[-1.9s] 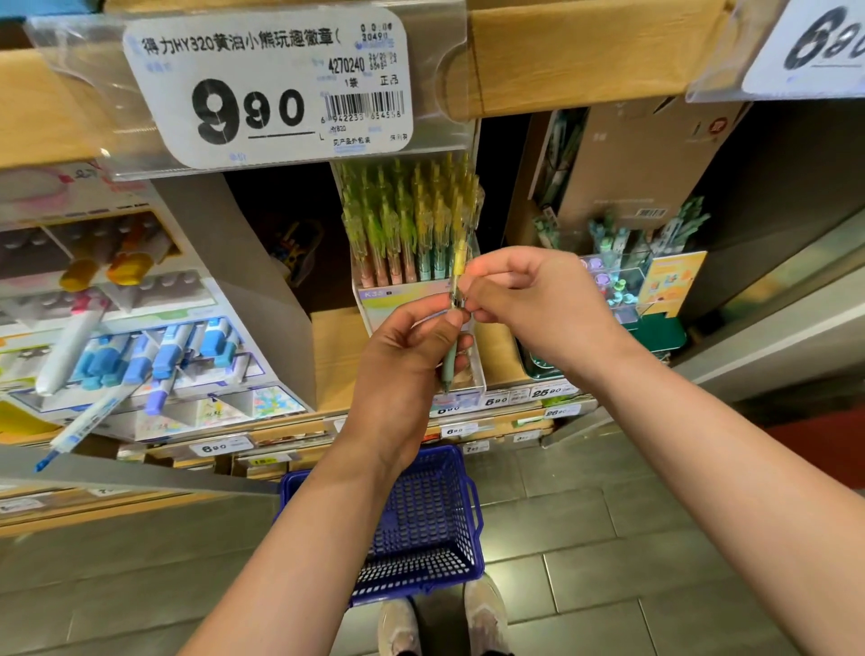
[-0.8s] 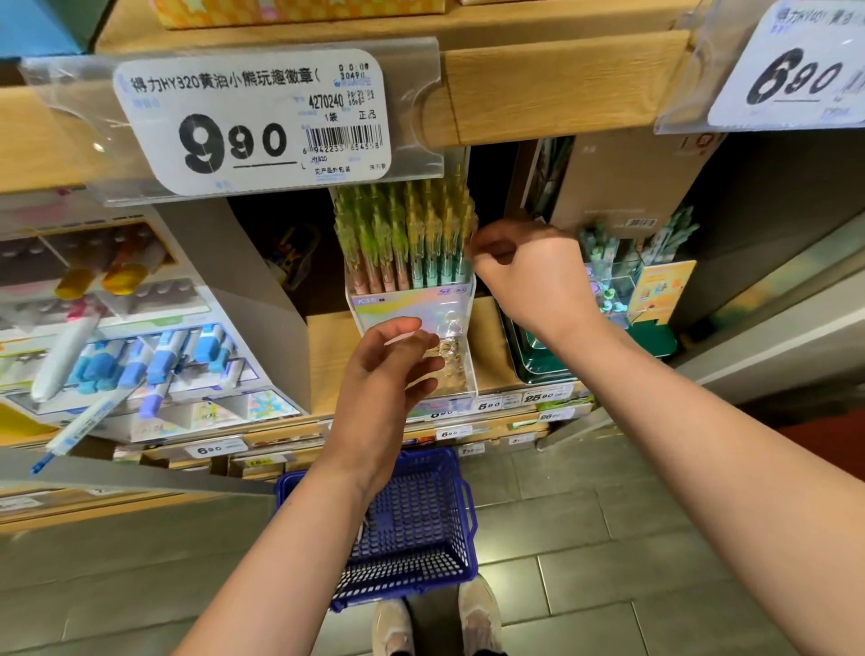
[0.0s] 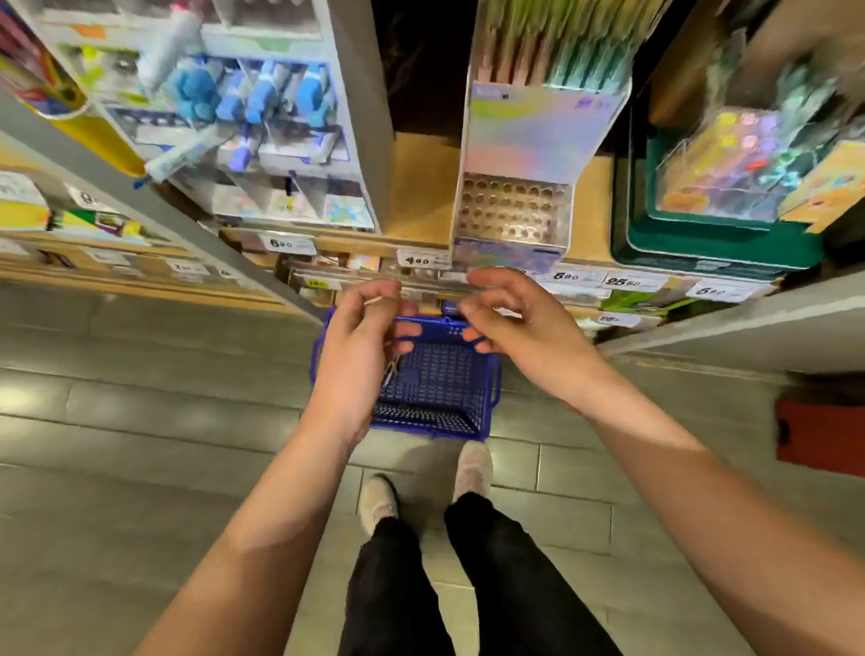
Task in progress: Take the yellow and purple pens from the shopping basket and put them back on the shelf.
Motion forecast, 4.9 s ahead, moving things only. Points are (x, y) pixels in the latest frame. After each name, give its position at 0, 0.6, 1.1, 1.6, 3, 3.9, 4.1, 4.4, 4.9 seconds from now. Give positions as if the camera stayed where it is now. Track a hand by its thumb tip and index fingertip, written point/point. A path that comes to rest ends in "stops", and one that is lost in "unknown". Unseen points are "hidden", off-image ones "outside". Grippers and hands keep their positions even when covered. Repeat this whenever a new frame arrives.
orange pen with lilac grip: hidden hidden hidden (388, 365) (392, 375) (389, 385) (398, 385) (402, 387) (393, 396)
left hand: (391, 302)/(398, 293) (364, 367)/(365, 365) (375, 359)/(377, 356) (355, 353)/(359, 357) (365, 357)/(371, 357) (362, 360)/(368, 358) (360, 362)/(364, 360) (358, 358)/(361, 358) (353, 358)/(358, 354)
right hand: (461, 310)/(459, 286) (400, 382)/(400, 370) (404, 382)/(405, 374) (389, 359)/(399, 364) (413, 363)/(407, 356) (399, 360)/(414, 368) (411, 361)/(418, 368) (414, 360)/(417, 351) (394, 366)/(373, 362)

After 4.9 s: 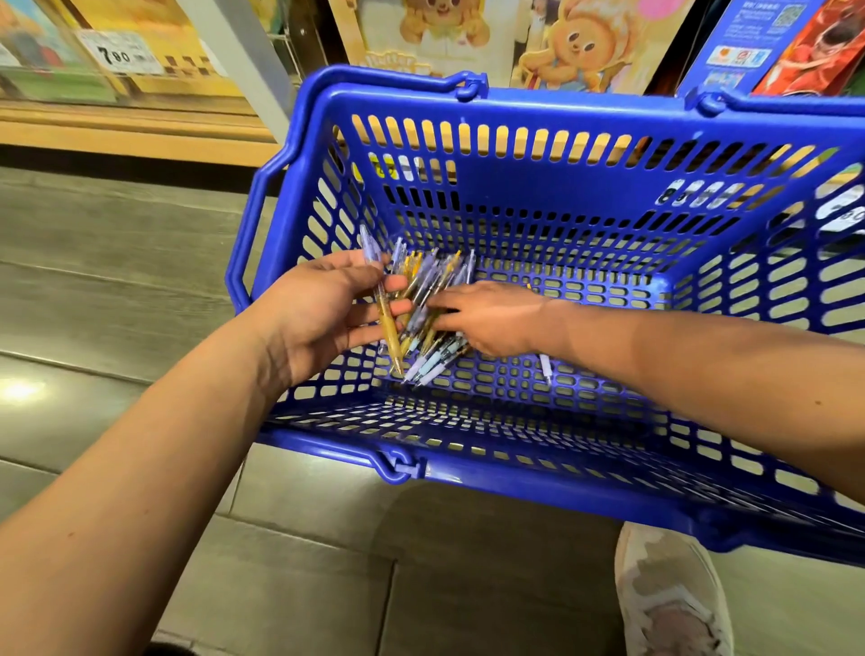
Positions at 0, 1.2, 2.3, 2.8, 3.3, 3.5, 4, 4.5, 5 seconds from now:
bunch of yellow and purple pens: (384, 303) (392, 309) (373, 299) (399, 299) (379, 288) (378, 280) (380, 283) (390, 285) (388, 295)
orange pen with lilac grip: hidden hidden hidden hidden hidden hidden (501, 301) (504, 282) (502, 276)
left hand: (378, 266)/(394, 260) (395, 284)/(404, 283) (376, 267)/(377, 270) (411, 273)/(415, 271) (388, 253)/(393, 255) (386, 247)/(390, 250) (392, 251)/(398, 251) (400, 256)/(408, 256) (398, 266)/(406, 268)
right hand: (476, 327)/(427, 316) (438, 307)/(449, 318) (520, 368)/(492, 341) (564, 332)/(525, 338) (472, 321)/(427, 290) (458, 312)/(413, 290) (524, 314)/(486, 311) (514, 313)/(528, 313) (540, 307)/(522, 301)

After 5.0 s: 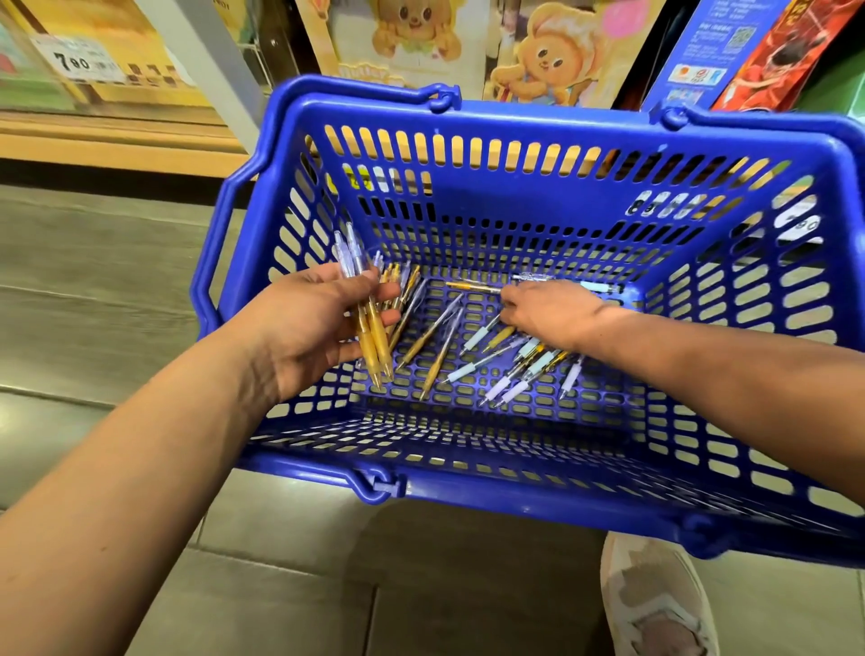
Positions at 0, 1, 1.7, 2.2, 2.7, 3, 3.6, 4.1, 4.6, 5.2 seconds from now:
bunch of yellow and purple pens: (365, 308) (379, 333) (346, 326) (355, 327) (370, 328) (339, 327) (320, 317) (358, 325) (372, 322) (329, 330)
yellow and purple pen: (442, 353) (442, 353) (437, 355) (427, 330) (391, 337) hidden hidden hidden hidden hidden
yellow and purple pen: (431, 331) (431, 331) (431, 331) (431, 331) (422, 327) (417, 325) (411, 323) (425, 318) (394, 330) hidden
orange pen with lilac grip: (480, 288) (458, 266) stops
left hand: (375, 278)/(383, 281) (379, 298)/(387, 310) (352, 286)/(364, 289) (365, 301)/(373, 300) (382, 297)/(396, 306) (349, 291)/(363, 294) (347, 223)/(352, 268) (366, 268)/(373, 282) (386, 259)/(386, 280) (349, 260)/(345, 277)
right hand: (519, 318)/(501, 312) (405, 323)/(406, 329) (431, 344)/(466, 361) (425, 326)/(431, 338) (381, 330)/(392, 342) (357, 302)/(384, 332) (402, 324)/(418, 339) (418, 330)/(413, 342) (387, 318)/(387, 340) (401, 323)/(417, 341)

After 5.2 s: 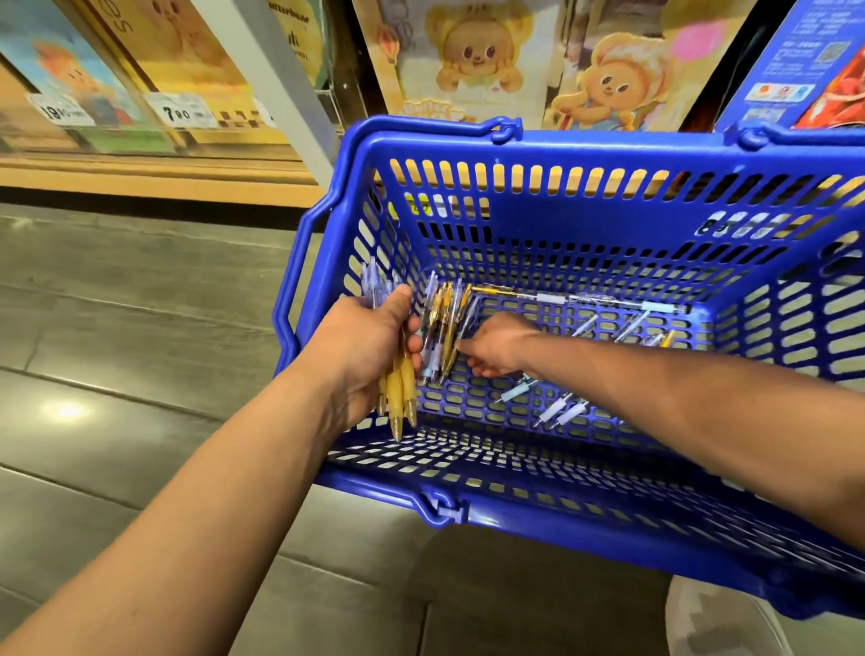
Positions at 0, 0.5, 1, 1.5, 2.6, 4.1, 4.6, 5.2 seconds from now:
bunch of yellow and purple pens: (391, 352) (403, 354) (388, 364) (395, 355) (389, 361) (404, 353) (394, 353) (373, 346)
yellow and purple pen: (459, 338) (459, 330) (477, 335) (443, 342) hidden hidden hidden hidden
yellow and purple pen: hidden hidden hidden hidden (461, 327) (428, 346) hidden hidden
left hand: (412, 286)/(406, 300) (429, 274)/(422, 296) (422, 309)/(421, 317) (421, 312)/(424, 318) (414, 302)/(417, 311) (425, 320)/(436, 333) (416, 311)/(416, 315) (395, 301)/(402, 305)
right hand: (455, 341)/(470, 359) (454, 325)/(466, 338) (464, 328)/(481, 341) (436, 336)/(440, 350) (449, 336)/(465, 350) (428, 352)/(441, 382) (467, 366)/(472, 374) (479, 354)/(430, 340)

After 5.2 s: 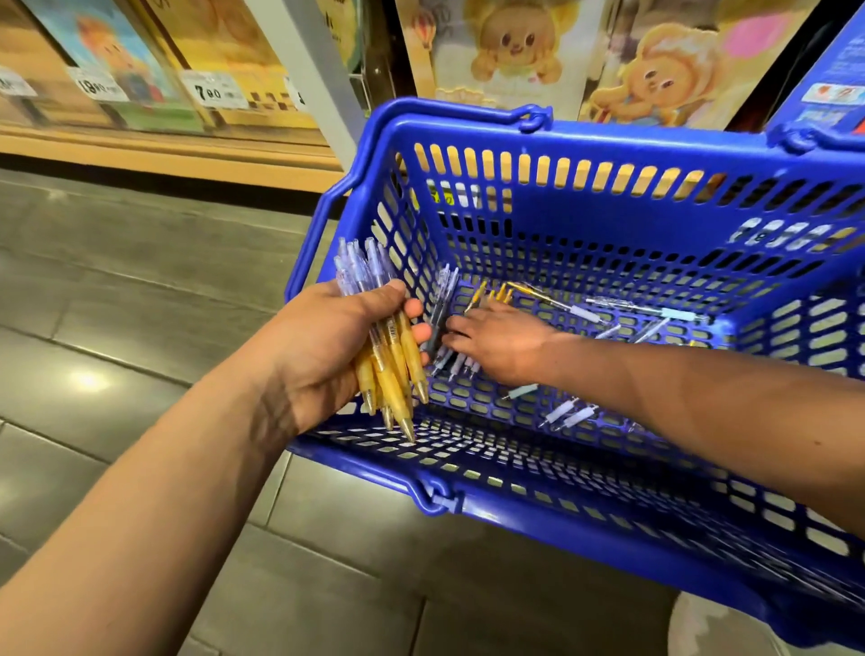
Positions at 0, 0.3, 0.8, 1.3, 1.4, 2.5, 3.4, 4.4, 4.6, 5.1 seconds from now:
bunch of yellow and purple pens: (381, 335) (390, 330) (376, 332) (399, 325) (392, 332) (484, 318) (579, 312) hidden hidden hidden
yellow and purple pen: hidden hidden (445, 326) (451, 296) (440, 310) (650, 346) (858, 289) hidden hidden hidden
left hand: (406, 291)/(412, 295) (415, 287)/(421, 290) (403, 288)/(411, 293) (422, 277)/(431, 287) (413, 281)/(426, 293) (533, 292)/(541, 305) (636, 291)/(621, 289) unknown
right hand: (489, 351)/(440, 334) (532, 348)/(494, 347) (496, 343)/(453, 325) (455, 301)/(473, 316) (449, 297)/(472, 311) (584, 279)/(583, 298) (675, 290)/(652, 291) unknown

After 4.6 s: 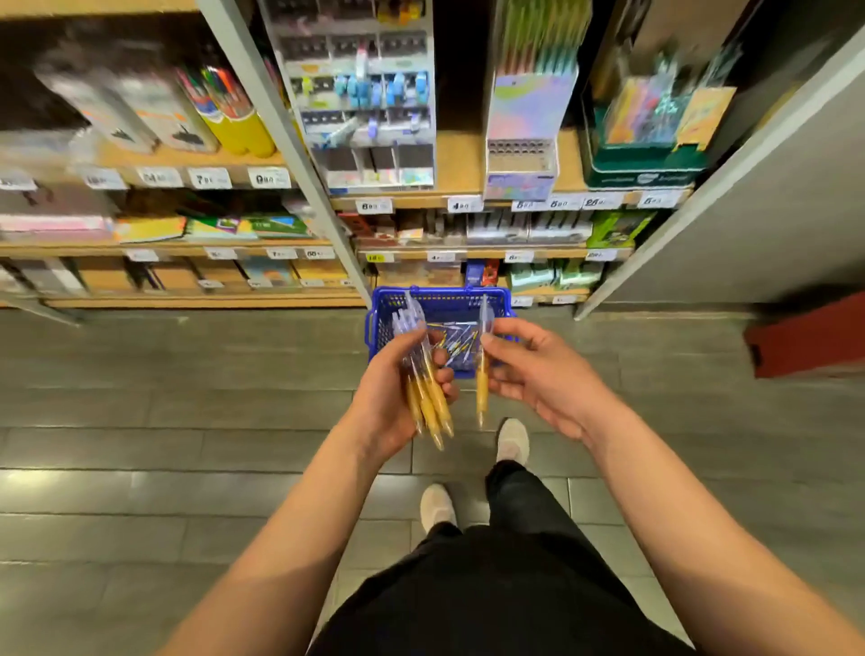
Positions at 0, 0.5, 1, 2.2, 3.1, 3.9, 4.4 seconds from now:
bunch of yellow and purple pens: (422, 372) (488, 290) (495, 234) (460, 160) (461, 168) (473, 164) (463, 174)
yellow and purple pen: (482, 361) (569, 267) (565, 181) (519, 106) (493, 132) (496, 99) (496, 99)
yellow and purple pen: hidden hidden hidden hidden hidden (488, 158) (528, 91)
left hand: (433, 330)/(445, 337) (514, 250)/(520, 267) (516, 198)/(524, 207) (477, 139)/(477, 150) (476, 145)/(475, 151) (491, 140)/(491, 149) (480, 153)/(478, 158)
right hand: (480, 338)/(475, 330) (554, 244)/(539, 251) (558, 176)/(551, 180) (533, 119)/(527, 121) (505, 142)/(499, 147) (495, 136)/(494, 132) (539, 90)/(531, 96)

